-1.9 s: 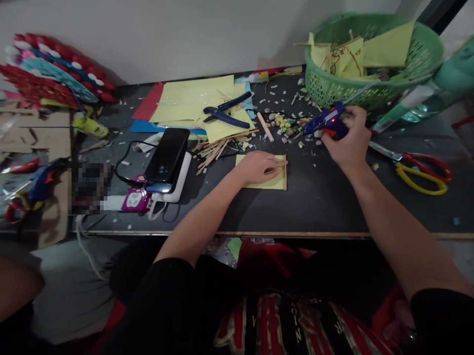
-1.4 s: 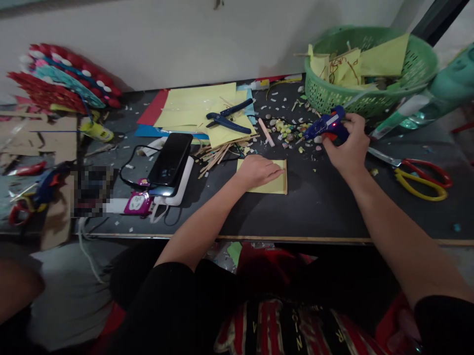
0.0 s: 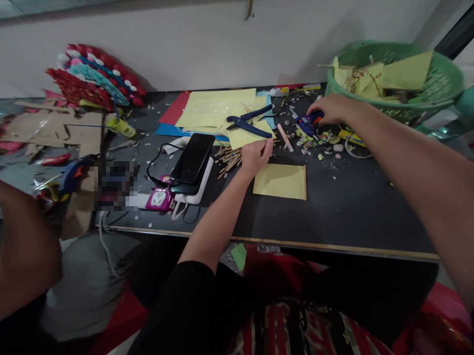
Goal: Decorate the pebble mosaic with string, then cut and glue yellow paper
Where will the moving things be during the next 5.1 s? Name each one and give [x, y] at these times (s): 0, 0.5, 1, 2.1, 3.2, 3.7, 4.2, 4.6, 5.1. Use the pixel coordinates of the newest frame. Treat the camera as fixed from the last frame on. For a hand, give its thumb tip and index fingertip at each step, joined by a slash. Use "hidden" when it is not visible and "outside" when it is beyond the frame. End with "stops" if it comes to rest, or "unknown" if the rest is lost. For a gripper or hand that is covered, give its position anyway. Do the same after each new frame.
yellow paper with stick-lined edge: [281, 181] [285, 184] [292, 190] [310, 183] [310, 167] [328, 192] [335, 196] [324, 189] [326, 190]
left hand: [272, 140]/[270, 154] [294, 174]/[284, 172] [305, 183]/[285, 166] [285, 143]/[284, 150] [293, 145]/[291, 151] [285, 162]/[297, 157] [309, 170]/[308, 180] [306, 157]/[287, 172] [310, 172]/[301, 175]
right hand: [318, 122]/[312, 116] [316, 170]/[310, 167] [333, 159]/[328, 154] [313, 154]/[307, 154] [318, 149]/[312, 151] [322, 176]/[317, 176] [319, 172]/[316, 178] [310, 171]/[311, 176] [311, 170]/[308, 173]

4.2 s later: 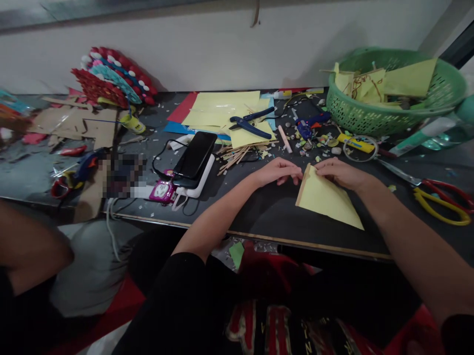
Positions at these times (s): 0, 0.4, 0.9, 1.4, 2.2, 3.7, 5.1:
yellow paper with stick-lined edge: [326, 197] [316, 191] [317, 192] [316, 189] [314, 184] [303, 134] [295, 133]
left hand: [302, 171]/[301, 181] [299, 158]/[282, 172] [303, 173]/[296, 176] [301, 174]/[295, 175] [298, 177]/[292, 179] [291, 146]/[290, 156] [290, 143]/[286, 149]
right hand: [313, 174]/[310, 179] [305, 172]/[306, 178] [305, 172]/[304, 174] [307, 169]/[306, 172] [310, 165]/[312, 169] [292, 171]/[292, 172] [310, 160]/[305, 161]

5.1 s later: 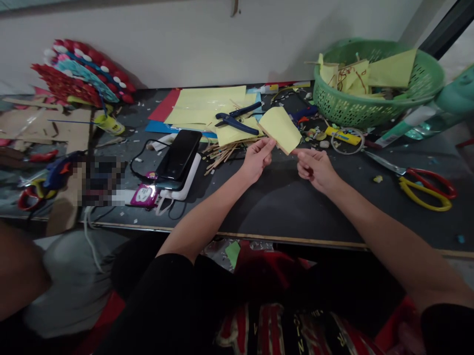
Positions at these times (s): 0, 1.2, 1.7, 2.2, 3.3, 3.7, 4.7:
yellow paper with stick-lined edge: [281, 128] [284, 133] [290, 140] [298, 139] [301, 140] [296, 136] [299, 183]
left hand: [277, 138]/[273, 145] [282, 145]/[277, 152] [291, 157]/[286, 158] [285, 150]/[284, 154] [281, 151]/[280, 153] [281, 149]/[276, 154] [293, 182]/[300, 155]
right hand: [297, 155]/[293, 156] [292, 158]/[296, 163] [292, 161]/[294, 156] [296, 160]/[297, 157] [300, 162]/[302, 154] [301, 155]/[302, 152] [321, 171]/[328, 185]

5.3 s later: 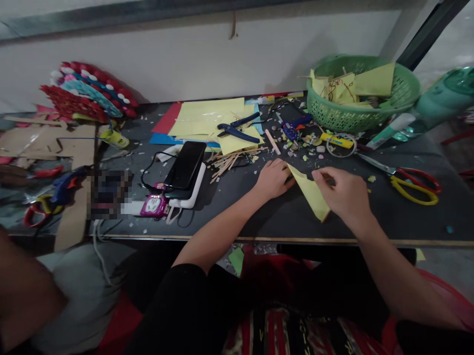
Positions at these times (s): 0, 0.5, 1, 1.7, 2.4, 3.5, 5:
yellow paper with stick-lined edge: [312, 192] [298, 156] [278, 148] [284, 142] [288, 140] [294, 148] [315, 147]
left hand: [295, 178]/[291, 173] [283, 155]/[276, 145] [268, 143]/[267, 144] [282, 156]/[277, 161] [276, 149]/[276, 155] [296, 191]/[300, 187] [291, 176]/[298, 176]
right hand: [314, 176]/[317, 181] [324, 140]/[323, 161] [297, 169]/[303, 174] [302, 160]/[303, 163] [308, 157]/[313, 159] [314, 163]/[319, 166] [323, 145]/[318, 158]

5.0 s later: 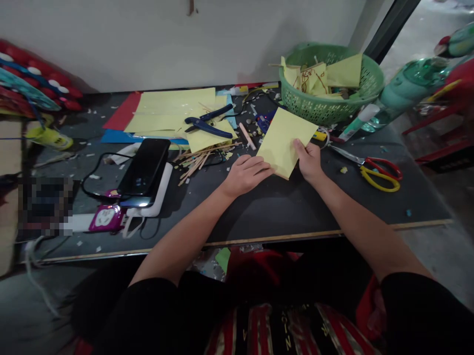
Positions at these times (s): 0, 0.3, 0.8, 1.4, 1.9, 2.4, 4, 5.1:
yellow paper with stick-lined edge: [286, 142] [290, 139] [277, 153] [273, 186] stops
left hand: [265, 174]/[273, 173] [254, 154]/[254, 144] [248, 147]/[249, 137] [253, 168]/[246, 176] [223, 147]/[226, 136] [210, 145]/[212, 141] [200, 163]/[199, 163] [212, 145]/[220, 140]
right hand: [294, 139]/[292, 153] [298, 139]/[294, 148] [286, 149]/[283, 155] [280, 160]/[281, 159] [280, 158]/[281, 158] [282, 159]/[282, 159] [281, 157]/[280, 157] [279, 156]/[279, 157]

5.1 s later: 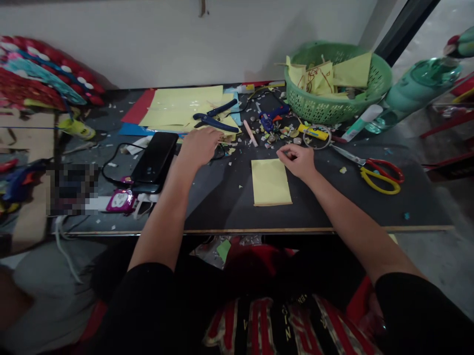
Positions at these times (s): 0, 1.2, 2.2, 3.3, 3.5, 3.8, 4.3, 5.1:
left hand: [216, 141]/[224, 137] [264, 161]/[258, 163] [268, 166]/[262, 166] [265, 153]/[267, 150] [265, 154]/[267, 154] [264, 157]/[265, 161] [262, 163]/[257, 167] [260, 164]/[261, 169]
right hand: [279, 154]/[279, 155] [272, 161]/[270, 158] [276, 160]/[275, 163] [272, 154]/[270, 157] [270, 156]/[268, 160] [269, 158]/[267, 163] [265, 164]/[265, 171] [265, 163]/[265, 171]

